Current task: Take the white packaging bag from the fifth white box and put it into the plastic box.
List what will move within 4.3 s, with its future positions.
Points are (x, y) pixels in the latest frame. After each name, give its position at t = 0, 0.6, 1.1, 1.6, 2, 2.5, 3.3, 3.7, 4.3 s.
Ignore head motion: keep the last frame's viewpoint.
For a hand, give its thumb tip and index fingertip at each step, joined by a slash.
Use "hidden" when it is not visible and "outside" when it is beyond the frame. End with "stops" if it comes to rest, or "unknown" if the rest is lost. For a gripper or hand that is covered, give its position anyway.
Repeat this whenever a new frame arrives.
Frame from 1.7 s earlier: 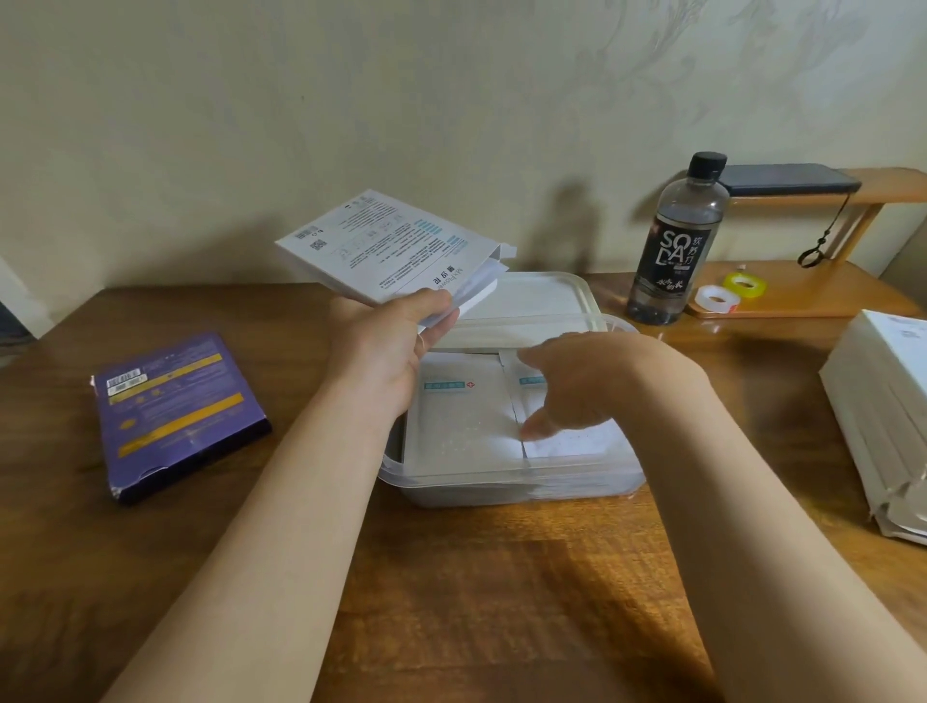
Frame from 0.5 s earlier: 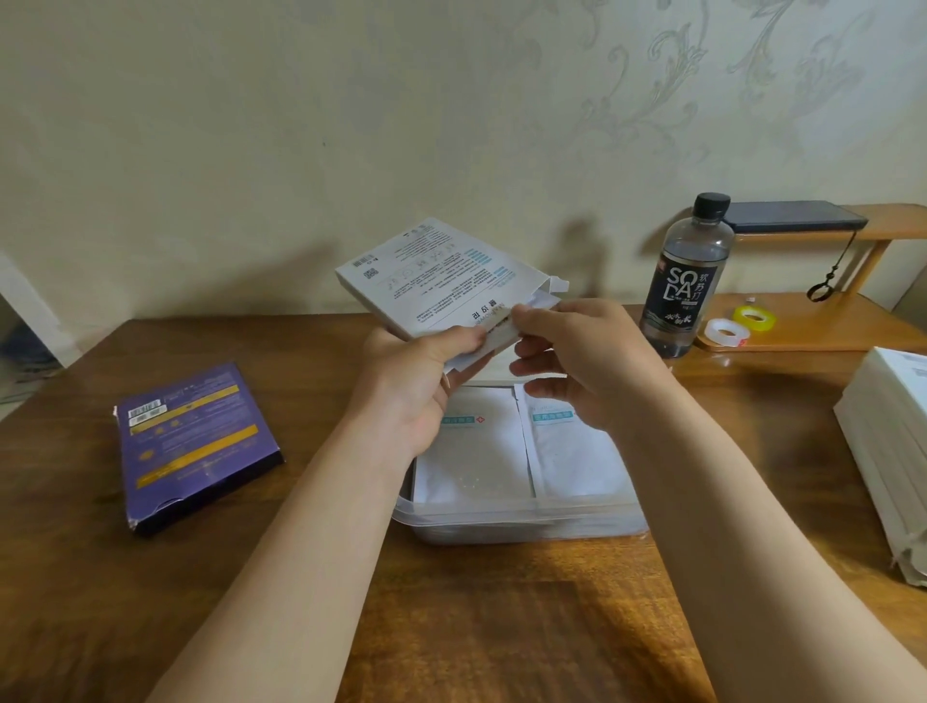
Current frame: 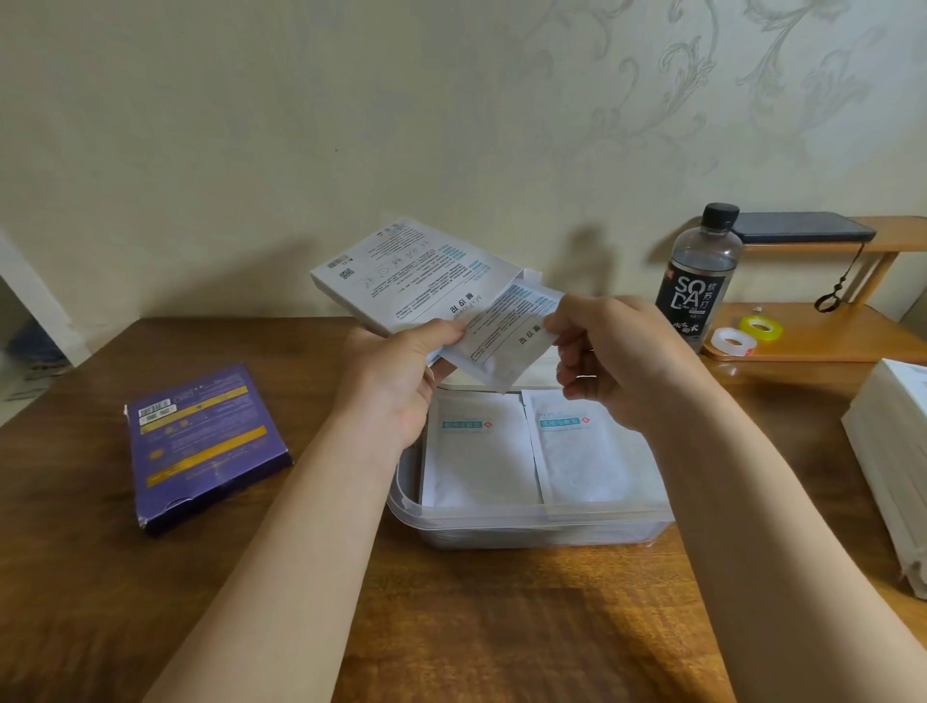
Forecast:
white printed carton: (416, 277) (412, 283) (368, 285) (369, 275) (379, 274) (397, 277) (458, 272) (459, 274) (421, 277)
white sachet with teal label: (503, 333) (488, 319) (560, 340) (490, 439) (488, 447) stops
left hand: (467, 332)/(444, 296) (456, 327)/(440, 296) (430, 330)/(400, 306) (426, 312)/(385, 290) (434, 314)/(396, 289) (448, 319)/(410, 286) (498, 339)/(482, 291) (502, 347)/(482, 296) (470, 333)/(450, 292)
right hand: (548, 330)/(548, 343) (535, 311)/(529, 297) (584, 277)/(593, 277) (512, 391)/(515, 359) (480, 473)/(464, 387) (464, 487)/(453, 398) (521, 323)/(522, 334) (533, 336)/(526, 342) (531, 336)/(516, 332)

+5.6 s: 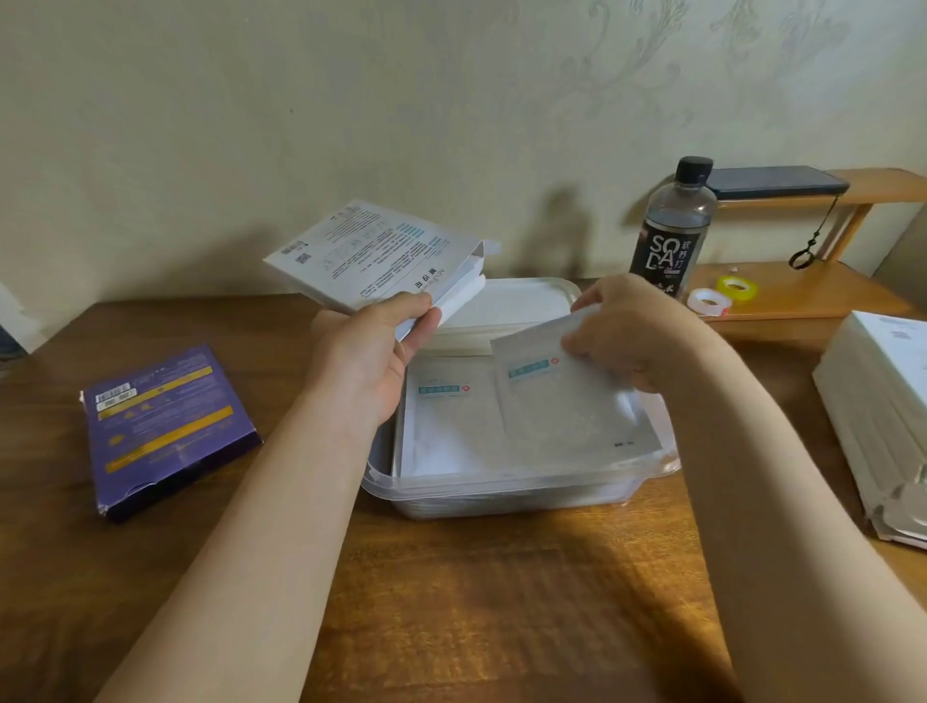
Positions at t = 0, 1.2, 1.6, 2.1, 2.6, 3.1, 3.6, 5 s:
white printed carton: (377, 258) (394, 255) (424, 234) (418, 243) (376, 242) (376, 256) (344, 253) (349, 247)
white sachet with teal label: hidden hidden hidden (469, 319) (471, 296) (457, 293) (509, 290) (455, 420)
left hand: (431, 301)/(397, 270) (441, 306)/(413, 269) (471, 311)/(454, 257) (466, 314)/(447, 269) (432, 301)/(409, 258) (422, 299)/(404, 270) (401, 300)/(376, 275) (408, 299)/(367, 263)
right hand: (576, 338)/(569, 329) (535, 428)/(532, 377) (494, 306)/(482, 315) (503, 301)/(481, 294) (506, 300)/(494, 296) (504, 281)/(493, 272) (556, 238)/(561, 231) (446, 465)/(418, 372)

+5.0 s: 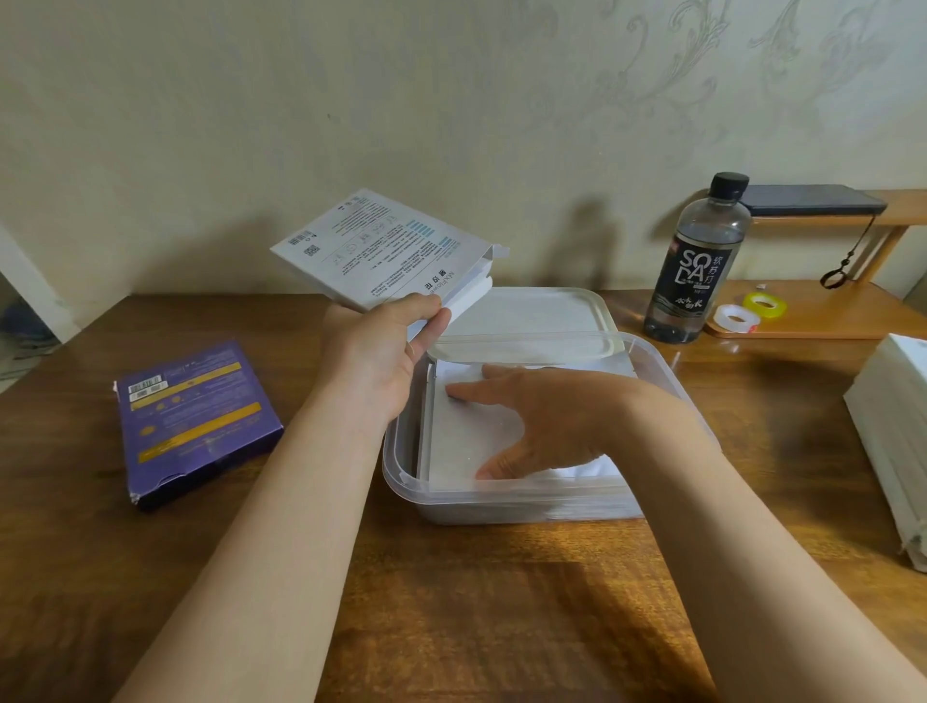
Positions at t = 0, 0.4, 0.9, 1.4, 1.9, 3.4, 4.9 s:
white printed carton: (384, 251) (386, 250) (386, 250) (401, 254) (466, 228) (415, 244) outside
white sachet with teal label: hidden hidden hidden hidden (521, 335) (595, 417) (593, 430)
left hand: (440, 304)/(400, 267) (443, 306)/(408, 266) (445, 308)/(410, 268) (454, 306)/(423, 268) (521, 332)/(478, 267) (473, 319)/(442, 270) outside
right hand: (472, 471)/(446, 377) (459, 477)/(436, 381) (486, 408)/(473, 339) (459, 439)/(443, 371) (528, 331)/(514, 326) (595, 358)/(583, 316) outside

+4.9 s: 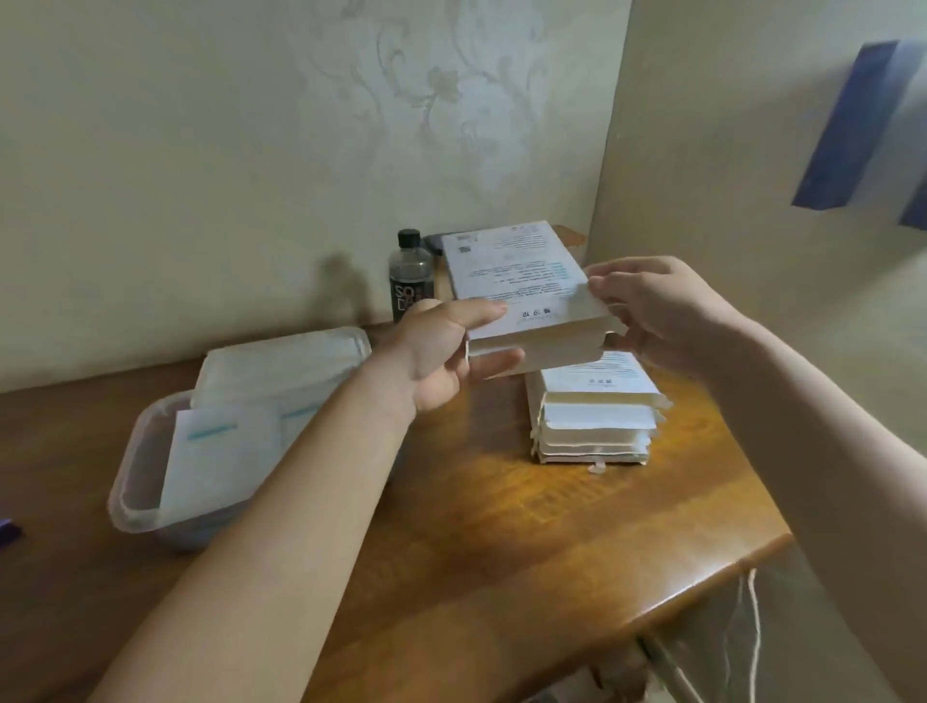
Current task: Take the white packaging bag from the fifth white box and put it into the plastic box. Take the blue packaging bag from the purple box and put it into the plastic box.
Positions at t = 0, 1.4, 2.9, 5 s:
white printed carton: (521, 286) (519, 334) stops
purple box with yellow stripes: (7, 532) (7, 532) (7, 532) outside
left hand: (504, 313)/(513, 296) (258, 427)/(248, 398) (266, 474)/(273, 396) outside
right hand: (593, 288)/(571, 288) (285, 422)/(280, 372) (311, 469)/(280, 399) outside

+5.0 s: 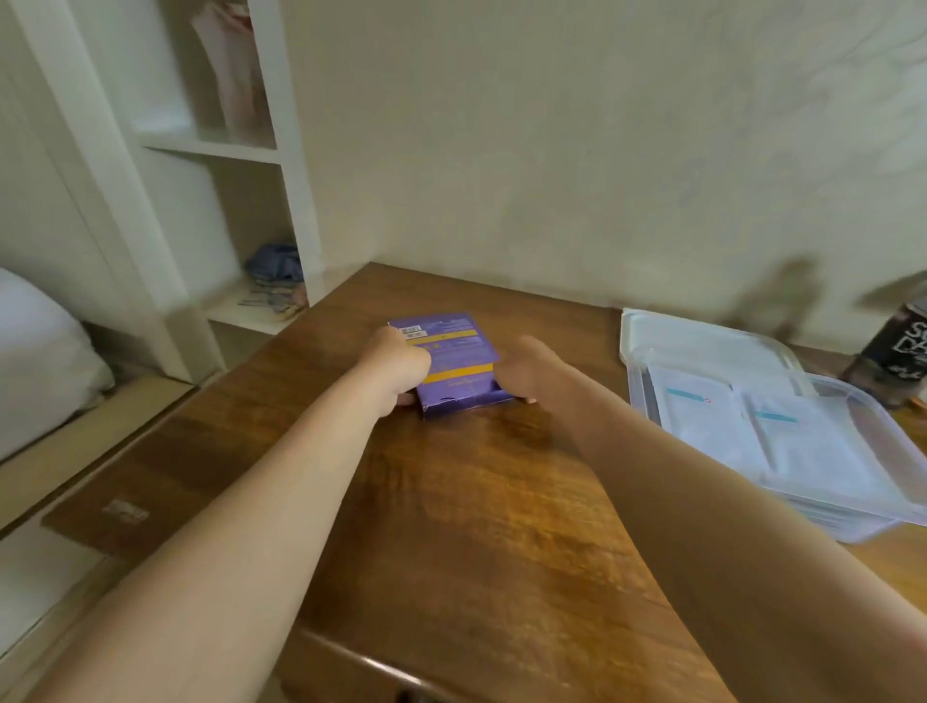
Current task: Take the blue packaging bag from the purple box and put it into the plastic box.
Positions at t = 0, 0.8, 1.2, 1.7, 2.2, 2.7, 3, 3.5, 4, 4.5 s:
purple box with yellow stripes: (450, 358) (631, 285) (729, 292) (737, 287) (731, 283) (726, 282) (723, 277) (725, 275) (700, 273) (696, 285)
left hand: (420, 362)/(425, 351) (626, 307)/(626, 292) (739, 338)/(737, 302) (744, 337)/(737, 296) (738, 337)/(732, 295) (737, 337)/(729, 294) (736, 333)/(723, 291) (744, 336)/(736, 293) (723, 313)/(706, 280) (700, 302)/(691, 284)
right hand: (505, 371)/(499, 373) (683, 310)/(681, 308) (739, 326)/(760, 305) (758, 335)/(758, 319) (760, 347)/(757, 321) (750, 351)/(762, 320) (760, 321)/(766, 327) (749, 334)/(753, 361) (756, 323)/(747, 334) (763, 322)/(750, 318)

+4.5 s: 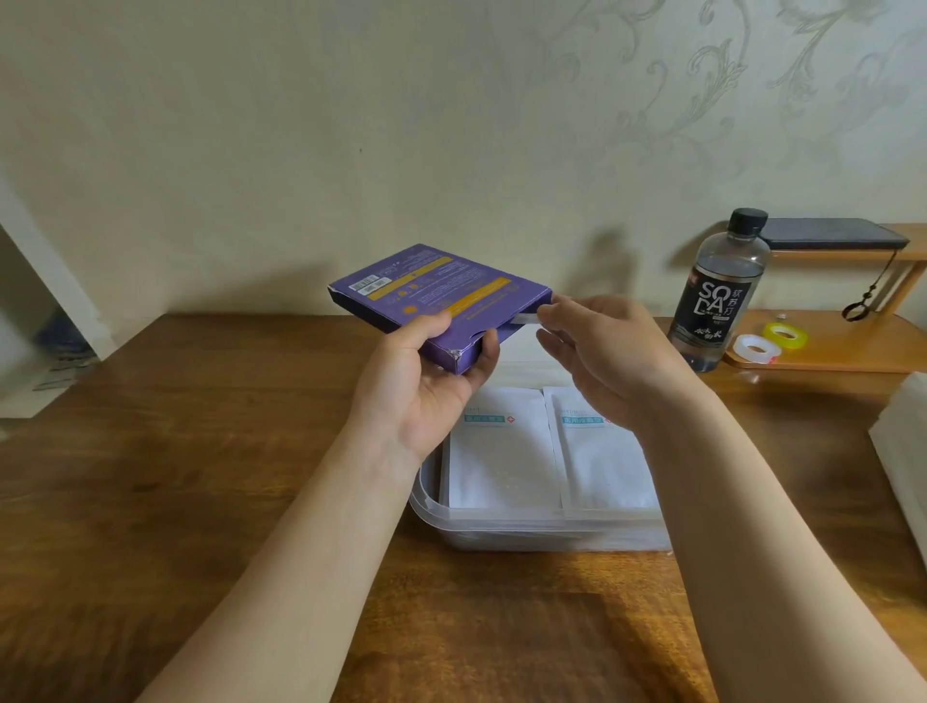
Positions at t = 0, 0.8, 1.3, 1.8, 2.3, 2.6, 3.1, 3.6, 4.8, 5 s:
purple box with yellow stripes: (440, 300) (462, 286) (474, 303) (486, 313) (497, 316) (456, 297) (416, 294) (406, 286) (408, 289) (378, 291)
left hand: (462, 315)/(462, 291) (486, 318)/(481, 282) (460, 298)/(481, 310) (473, 312)/(486, 319) (468, 304)/(494, 309) (466, 302)/(467, 310) (445, 298)/(454, 304) (446, 299)/(460, 296) (477, 326)/(467, 307) (452, 324)/(438, 311)
right hand: (537, 322)/(515, 324) (543, 303)/(550, 307) (560, 335)/(549, 282) (562, 285)/(561, 284) (589, 277)/(568, 279) (537, 286)/(553, 257) (459, 347)/(474, 351) (453, 334)/(475, 344) (494, 307)/(525, 325) (532, 302)/(563, 308)

